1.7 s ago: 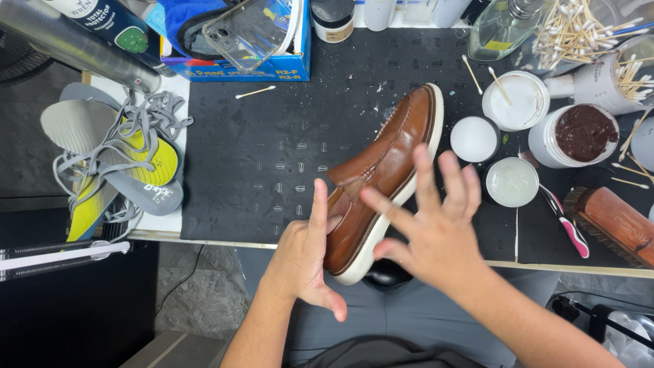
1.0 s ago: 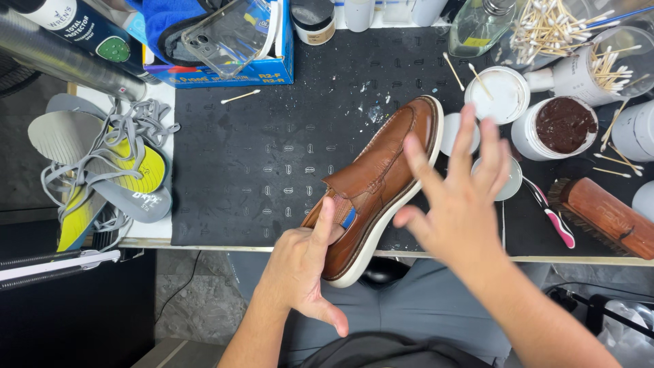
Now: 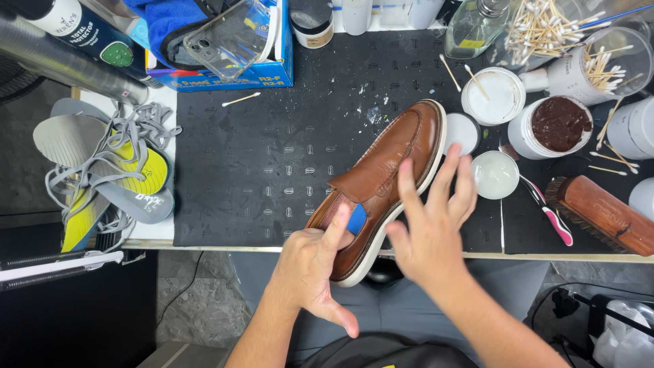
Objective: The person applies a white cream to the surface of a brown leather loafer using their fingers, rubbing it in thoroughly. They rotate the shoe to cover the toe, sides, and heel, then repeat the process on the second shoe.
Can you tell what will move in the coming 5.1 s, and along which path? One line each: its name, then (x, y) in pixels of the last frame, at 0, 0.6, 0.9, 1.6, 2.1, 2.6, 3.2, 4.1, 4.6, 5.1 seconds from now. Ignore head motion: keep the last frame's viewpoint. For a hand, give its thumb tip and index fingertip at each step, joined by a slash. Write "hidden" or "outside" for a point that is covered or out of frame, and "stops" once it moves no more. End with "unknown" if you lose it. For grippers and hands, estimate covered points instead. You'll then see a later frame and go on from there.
brown leather loafer: (378, 189) (376, 192) (377, 188) (397, 133) (383, 130) (335, 153) (353, 170) (299, 136) (298, 137) (304, 133)
left hand: (356, 342)/(340, 205) (337, 331)/(324, 191) (319, 316)/(307, 179) (355, 250)/(326, 137) (344, 171)/(356, 157) (357, 152)/(365, 143) (355, 140)/(369, 139) (316, 98)/(355, 80) (308, 112)/(340, 75) (259, 162)/(260, 102)
right hand: (387, 223)/(403, 163) (436, 133)/(427, 100) (397, 220)/(404, 170) (385, 239)/(416, 189) (421, 244)/(432, 202) (424, 176)/(392, 159) (415, 162)/(386, 148) (396, 164)/(398, 120) (391, 147)/(389, 108) (374, 168)/(376, 130)

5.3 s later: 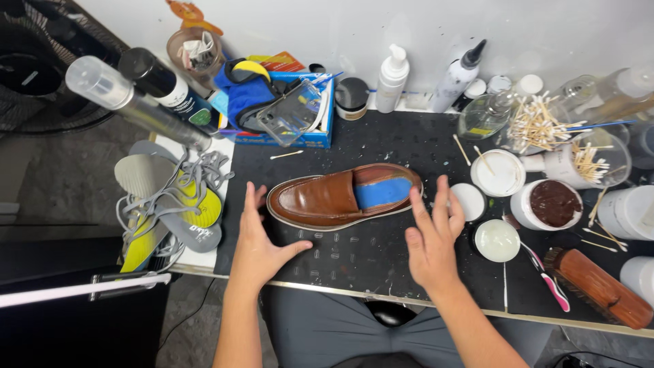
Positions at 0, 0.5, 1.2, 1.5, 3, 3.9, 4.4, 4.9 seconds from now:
brown leather loafer: (343, 197) (349, 196) (352, 188) (351, 191) (379, 209) (393, 209) (373, 197) (352, 200)
left hand: (309, 242)/(249, 182) (321, 243)/(261, 177) (330, 245)/(256, 193) (335, 250)/(257, 197) (358, 266)/(295, 233) (356, 265)/(318, 252) (356, 262)/(273, 213) (312, 245)/(256, 206)
right hand: (409, 226)/(410, 192) (429, 188)/(425, 160) (338, 241)/(331, 213) (352, 255)/(341, 225) (375, 244)/(381, 207) (338, 272)/(335, 228) (360, 267)/(370, 218) (373, 238)/(378, 196)

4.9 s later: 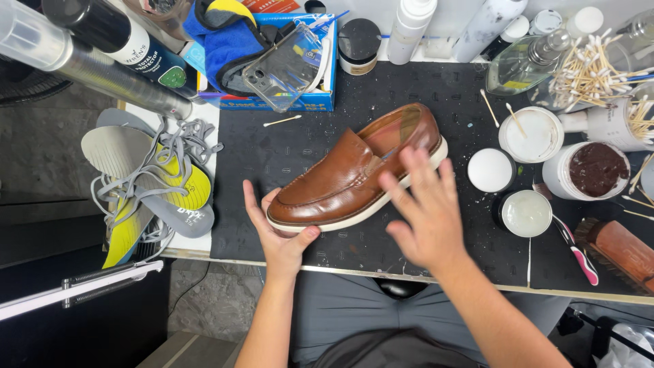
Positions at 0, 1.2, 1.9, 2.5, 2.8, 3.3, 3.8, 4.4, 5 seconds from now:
brown leather loafer: (358, 172) (354, 161) (349, 170) (349, 179) (351, 190) (356, 187) (369, 182) (353, 191) (377, 210)
left hand: (316, 228)/(247, 185) (302, 206)/(251, 168) (292, 215)/(243, 161) (301, 237)/(245, 161) (310, 253)/(238, 170) (241, 193)/(242, 145) (267, 143)/(256, 120) (459, 275)/(404, 187) (358, 307)/(367, 288)
right hand: (387, 221)/(390, 169) (441, 154)/(410, 123) (382, 205)/(379, 164) (390, 217)/(390, 180) (481, 207)/(468, 162) (480, 230)/(452, 176) (597, 291)/(525, 229) (552, 295)/(508, 257) (483, 269)/(464, 240)

